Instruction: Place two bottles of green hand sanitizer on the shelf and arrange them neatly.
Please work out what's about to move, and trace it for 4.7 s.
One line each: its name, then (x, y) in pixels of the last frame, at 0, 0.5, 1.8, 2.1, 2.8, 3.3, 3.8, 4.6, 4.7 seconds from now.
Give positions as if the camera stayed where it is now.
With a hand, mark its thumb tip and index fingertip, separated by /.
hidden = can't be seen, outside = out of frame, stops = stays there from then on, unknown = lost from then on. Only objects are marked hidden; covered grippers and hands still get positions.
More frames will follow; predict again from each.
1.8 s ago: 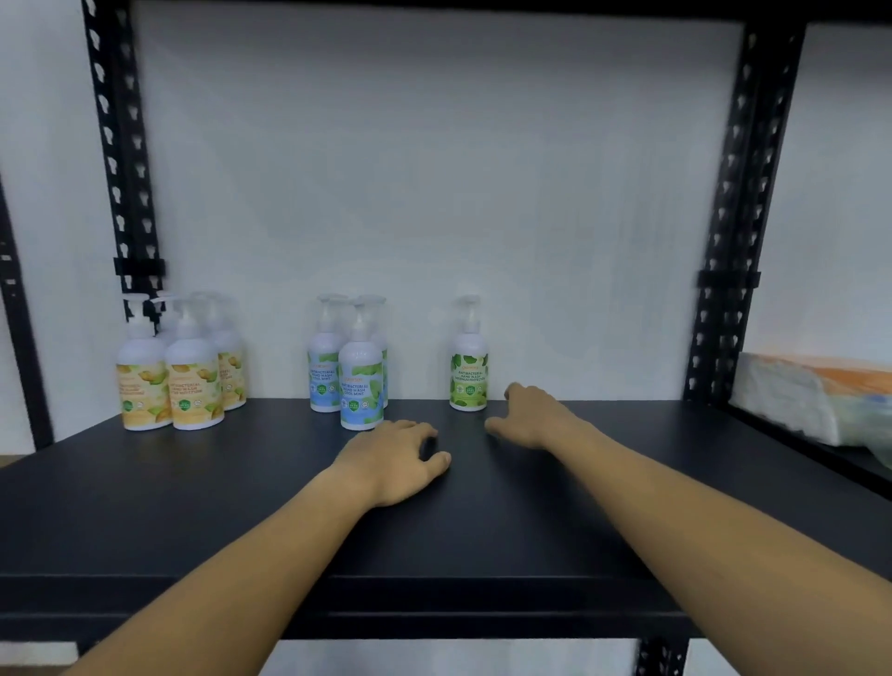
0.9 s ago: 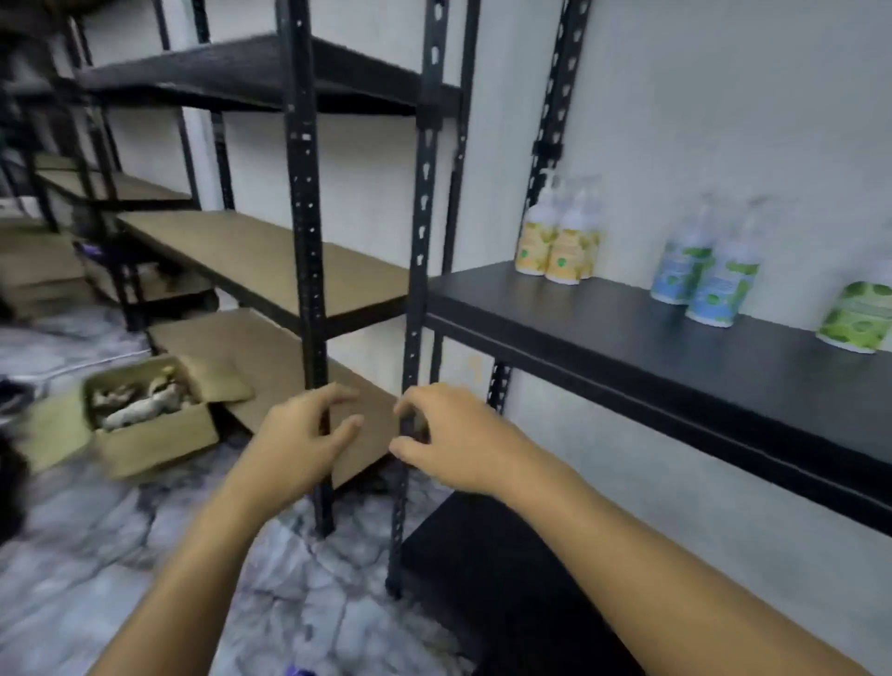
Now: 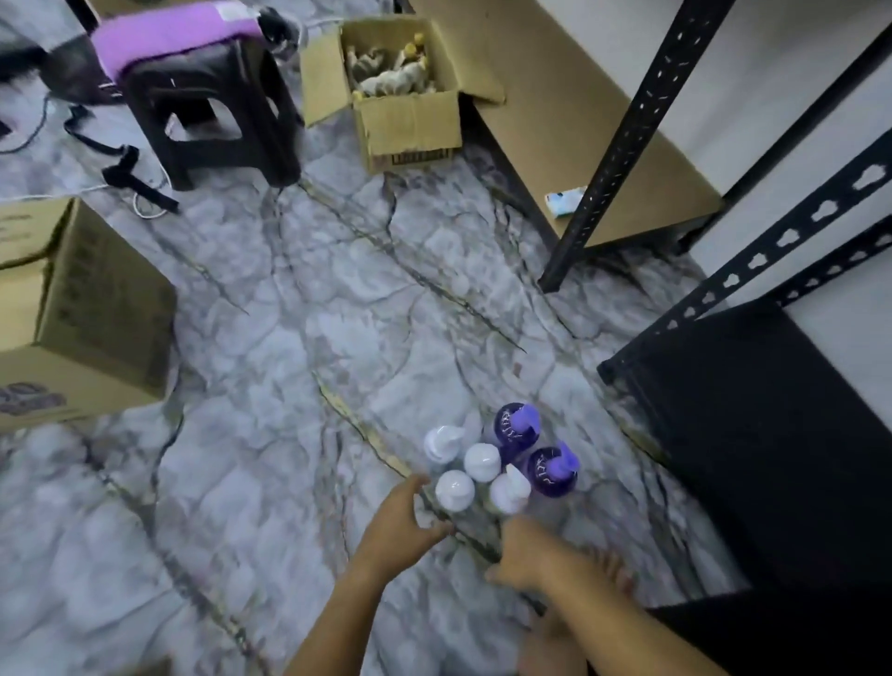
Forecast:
green-label pump bottle: (454, 492) (455, 491) (413, 479) (486, 440) hidden hidden hidden hidden hidden
green-label pump bottle: (509, 493) (510, 494) (528, 479) (663, 427) hidden hidden hidden hidden hidden
left hand: (451, 529)/(439, 486) (474, 508)/(451, 472) (430, 492)/(409, 465) (498, 446)/(476, 394) unknown
right hand: (489, 574)/(500, 554) (496, 511)/(518, 489) (536, 493)/(556, 432) (677, 439)/(704, 415) unknown

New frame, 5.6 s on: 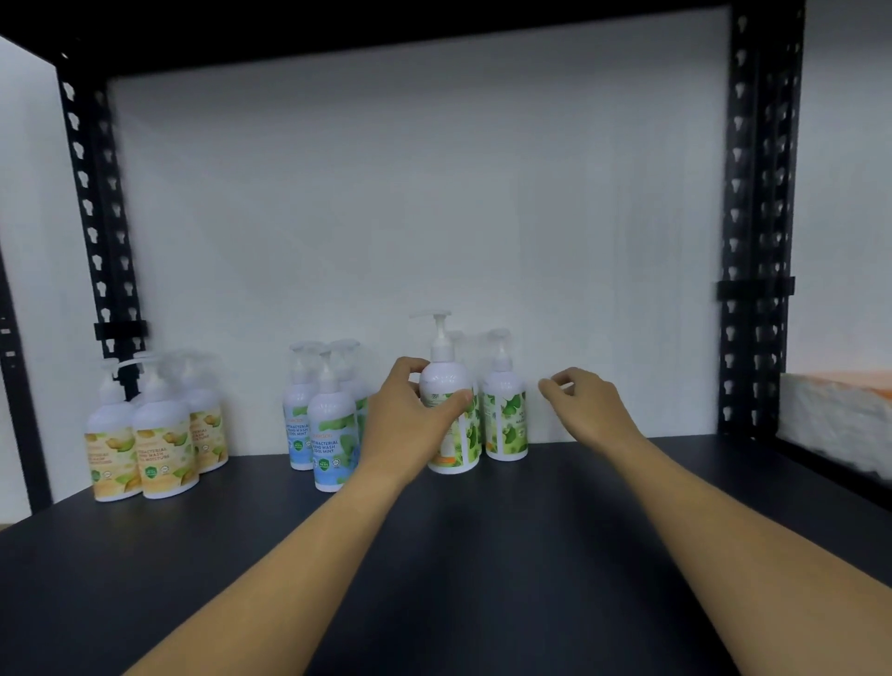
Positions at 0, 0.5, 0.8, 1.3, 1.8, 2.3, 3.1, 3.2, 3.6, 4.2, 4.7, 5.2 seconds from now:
green-label pump bottle: (449, 410) (459, 424) stops
left hand: (467, 393)/(437, 366) (486, 407)/(445, 386) (492, 417)/(443, 389) (479, 457)/(440, 417) (470, 456)/(437, 401) (459, 453)/(425, 374) (458, 467)/(440, 382) (458, 467)/(443, 386) (482, 452)/(432, 384) (471, 460)/(436, 389) stops
right hand: (543, 378)/(551, 380) (523, 458)/(539, 449) (518, 467)/(537, 452) (519, 470)/(533, 466) (518, 469)/(533, 463) (518, 467)/(532, 457) (518, 468)/(533, 455) (518, 468)/(532, 455) (517, 468)/(532, 458) stops

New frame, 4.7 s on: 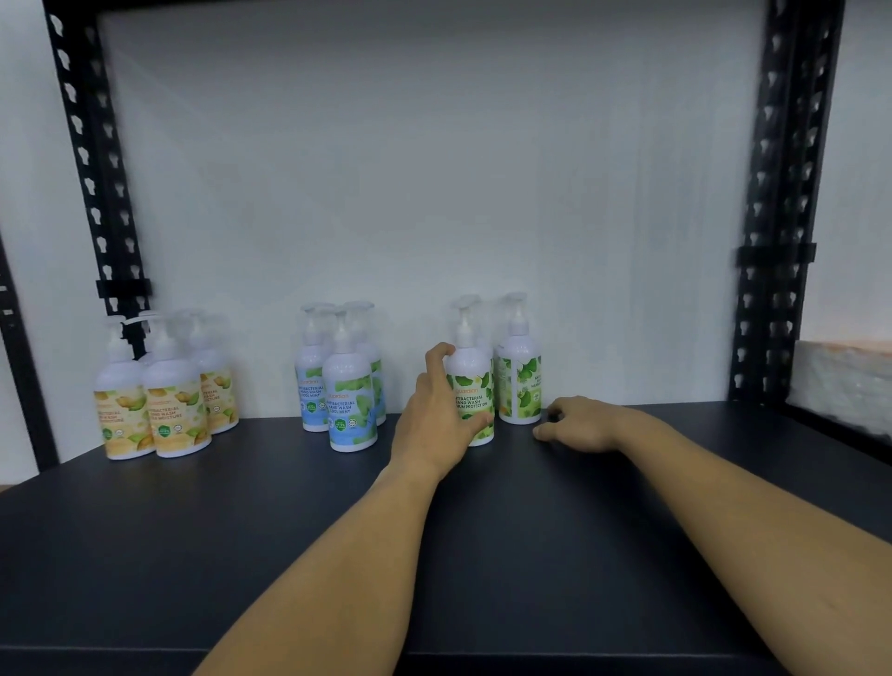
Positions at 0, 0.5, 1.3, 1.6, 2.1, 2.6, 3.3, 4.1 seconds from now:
left hand: (491, 413)/(456, 348) (487, 418)/(457, 348) (494, 419)/(461, 348) (488, 431)/(444, 355) (473, 475)/(440, 436) stops
right hand: (533, 429)/(545, 428) (533, 430)/(545, 427) (534, 430)/(544, 422) (533, 383)/(547, 342) (525, 390)/(529, 335) (522, 397)/(531, 336) (511, 399)/(528, 339) (519, 401)/(527, 337)

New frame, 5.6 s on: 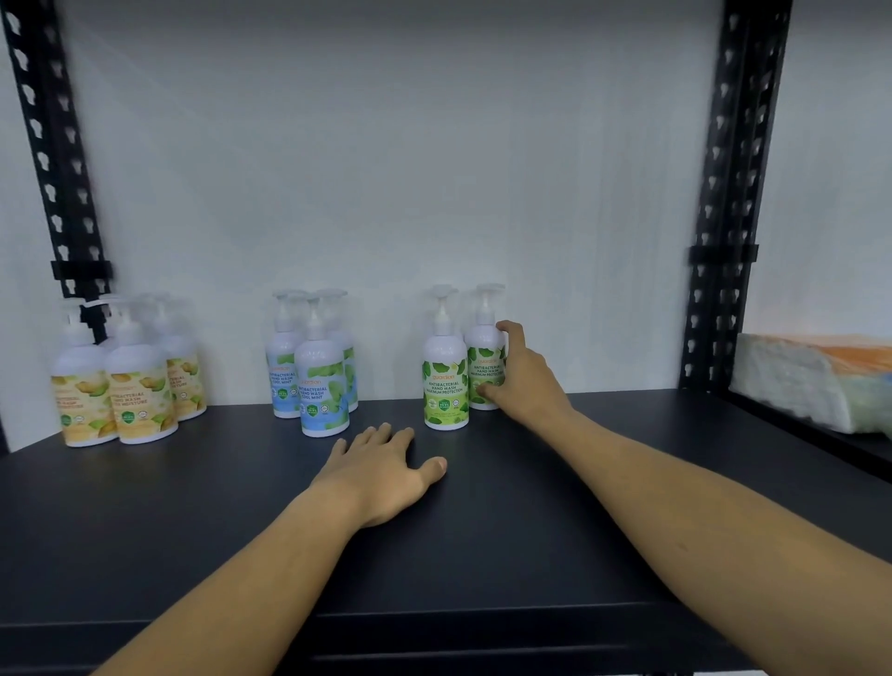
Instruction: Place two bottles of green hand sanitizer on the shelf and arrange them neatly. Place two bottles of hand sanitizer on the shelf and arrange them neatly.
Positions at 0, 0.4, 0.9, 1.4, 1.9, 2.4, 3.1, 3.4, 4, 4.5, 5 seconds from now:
green-label pump bottle: (485, 361) (485, 360) (468, 338) stops
left hand: (442, 457)/(412, 424) (441, 457)/(412, 423) (390, 469)/(370, 465) outside unknown
right hand: (482, 387)/(496, 327) (482, 387)/(499, 325) (481, 444)/(504, 433) outside unknown

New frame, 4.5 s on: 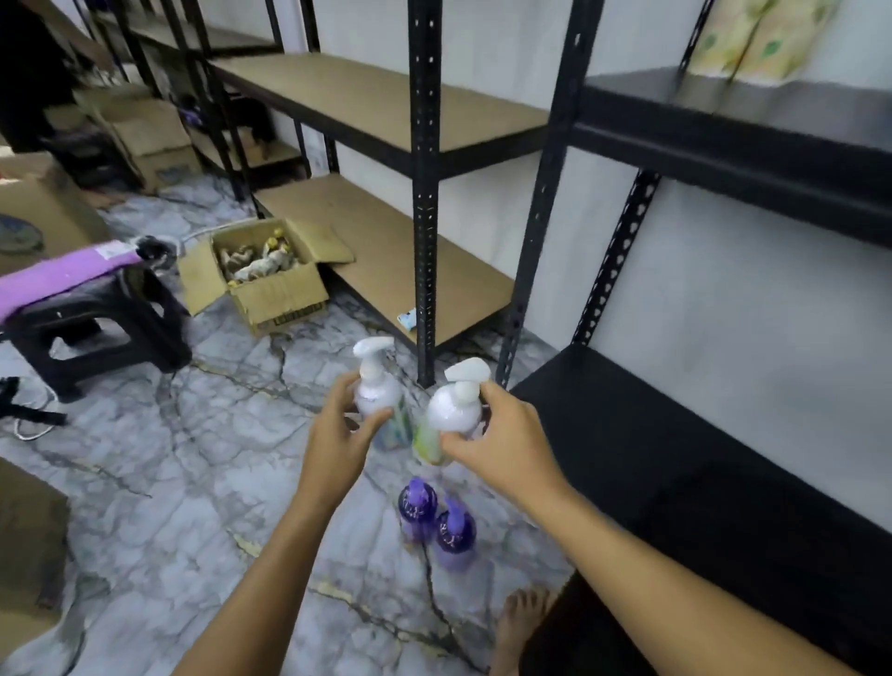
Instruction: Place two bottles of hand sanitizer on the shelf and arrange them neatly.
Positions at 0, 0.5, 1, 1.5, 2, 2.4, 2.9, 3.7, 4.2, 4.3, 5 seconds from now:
blue-label pump bottle: (382, 404) (632, 193) outside outside outside outside outside outside outside outside outside
green-label pump bottle: (449, 417) (804, 188) outside outside outside outside outside outside stops
left hand: (389, 409)/(375, 379) (642, 178)/(628, 120) outside outside outside outside outside outside outside outside outside
right hand: (443, 440)/(455, 404) (803, 180)/(883, 106) outside outside outside outside outside outside outside outside outside

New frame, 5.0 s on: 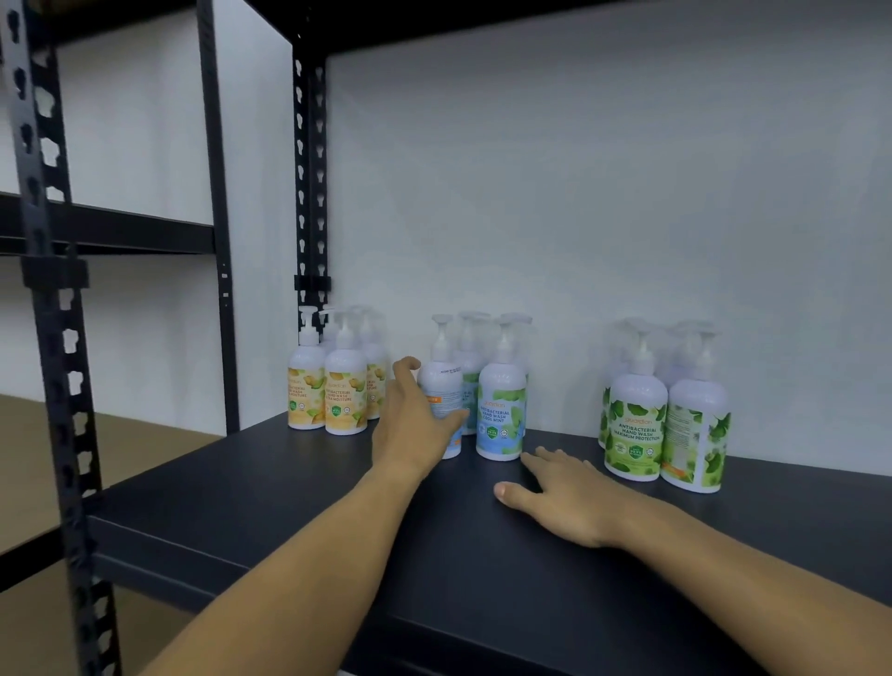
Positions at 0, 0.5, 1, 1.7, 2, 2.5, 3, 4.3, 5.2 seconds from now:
blue-label pump bottle: (442, 401) (439, 401) (436, 402) (443, 401) (451, 400) (454, 399) (456, 398) (457, 395) (462, 401)
left hand: (464, 410)/(420, 359) (457, 433)/(421, 364) (438, 434)/(421, 364) (453, 430)/(430, 358) (456, 428)/(436, 357) (454, 426)/(442, 359) (457, 426)/(443, 358) (465, 406)/(442, 348) (606, 516)/(595, 474)
right hand: (495, 484)/(517, 445) (496, 485)/(512, 446) (494, 484)/(513, 447) (493, 484)/(512, 446) (494, 485)/(511, 446) (495, 484)/(514, 446) (493, 484)/(512, 447) (617, 426)/(601, 419) (695, 443)/(712, 391)

